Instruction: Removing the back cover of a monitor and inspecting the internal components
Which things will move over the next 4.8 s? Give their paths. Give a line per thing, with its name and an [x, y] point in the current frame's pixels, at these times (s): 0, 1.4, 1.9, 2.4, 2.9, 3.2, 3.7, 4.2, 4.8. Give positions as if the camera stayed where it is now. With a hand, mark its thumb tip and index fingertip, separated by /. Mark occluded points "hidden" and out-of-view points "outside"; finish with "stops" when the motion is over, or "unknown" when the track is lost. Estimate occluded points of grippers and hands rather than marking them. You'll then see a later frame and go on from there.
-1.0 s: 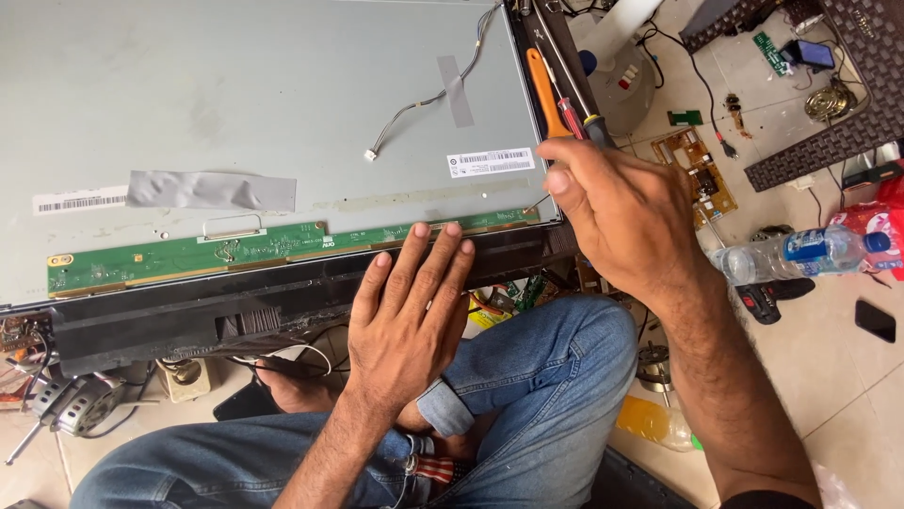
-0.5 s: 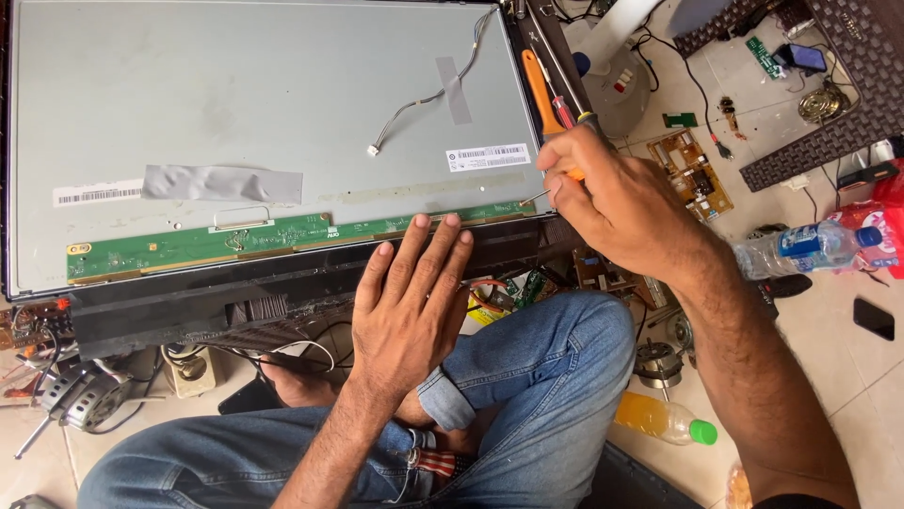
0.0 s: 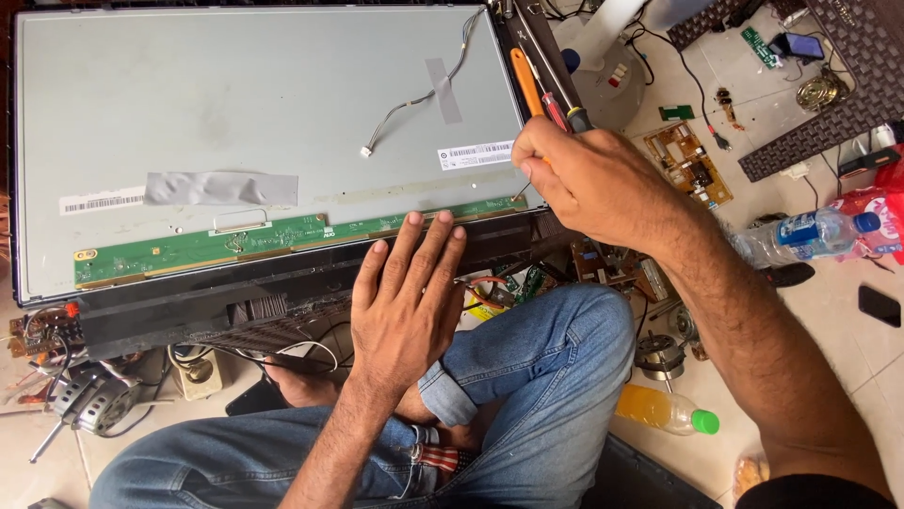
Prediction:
small orange-handled screwdriver: [541, 170] [306, 174] [282, 174] [291, 169] [285, 164] [291, 173] [266, 150] [271, 169] hidden
left hand: [460, 279]/[459, 228] [320, 306]/[261, 247] [316, 305]/[259, 247] [316, 304]/[266, 248] [318, 300]/[271, 244] [317, 308]/[267, 247] [278, 167]/[269, 129] [269, 184]/[274, 164] [296, 178]/[274, 177]
right hand: [533, 166]/[534, 166] [295, 188]/[293, 183] [266, 187]/[270, 188] [276, 178]/[280, 182] [288, 175]/[284, 179] [293, 189]/[285, 193] [290, 190]/[296, 189] [332, 241]/[335, 209] [336, 236]/[334, 216]

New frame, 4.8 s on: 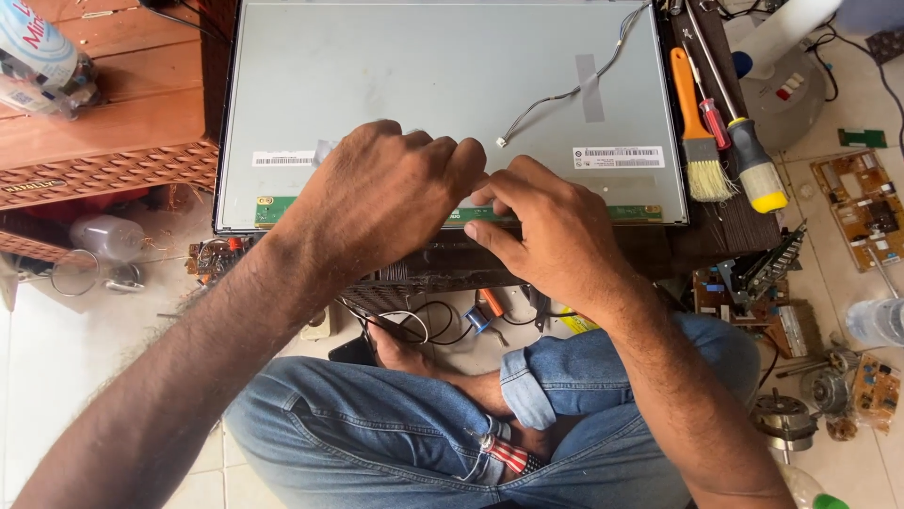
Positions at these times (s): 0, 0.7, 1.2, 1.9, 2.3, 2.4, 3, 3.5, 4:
left hand: [456, 169]/[438, 167] [479, 171]/[445, 174] [469, 163]/[456, 159] [471, 178]/[460, 177] [468, 179]/[455, 180] [463, 176]/[459, 179] stops
right hand: [481, 228]/[483, 209] [484, 230]/[489, 213] [451, 147]/[479, 154] [454, 138]/[475, 148] [452, 140]/[469, 152] [458, 141]/[457, 143] [449, 137]/[463, 151] [451, 145]/[452, 146] [460, 141]/[449, 133]

